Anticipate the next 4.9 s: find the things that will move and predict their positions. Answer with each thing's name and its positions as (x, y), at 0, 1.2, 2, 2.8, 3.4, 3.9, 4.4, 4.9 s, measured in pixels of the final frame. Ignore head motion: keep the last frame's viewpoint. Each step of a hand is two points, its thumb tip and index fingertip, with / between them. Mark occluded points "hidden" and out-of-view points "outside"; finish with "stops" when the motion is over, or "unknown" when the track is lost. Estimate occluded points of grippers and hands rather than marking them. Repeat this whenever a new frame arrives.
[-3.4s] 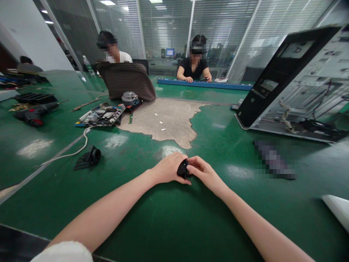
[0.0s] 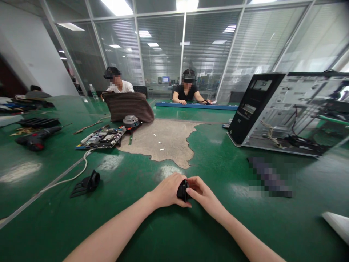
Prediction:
left hand: (191, 209)/(188, 185) (191, 208)/(188, 183) (191, 208)/(188, 183) (191, 207)/(187, 184) (189, 202)/(185, 180) (192, 209)/(189, 186) (191, 207)/(188, 185) (191, 205)/(187, 185)
right hand: (187, 189)/(188, 185) (186, 190)/(186, 184) (187, 194)/(187, 187) (188, 192)/(189, 187) (192, 183)/(194, 179) (187, 197)/(190, 190) (187, 189)/(187, 185) (188, 189)/(188, 187)

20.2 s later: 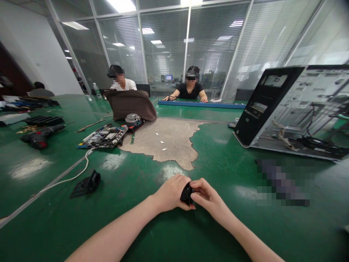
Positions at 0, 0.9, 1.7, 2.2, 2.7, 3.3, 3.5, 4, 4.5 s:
right hand: (193, 194)/(193, 190) (192, 200)/(194, 189) (193, 196)/(194, 190) (192, 202)/(195, 190) (192, 196)/(193, 187) (192, 198)/(193, 192) (193, 189)/(191, 188) (194, 191)/(192, 192) (193, 194)/(190, 190)

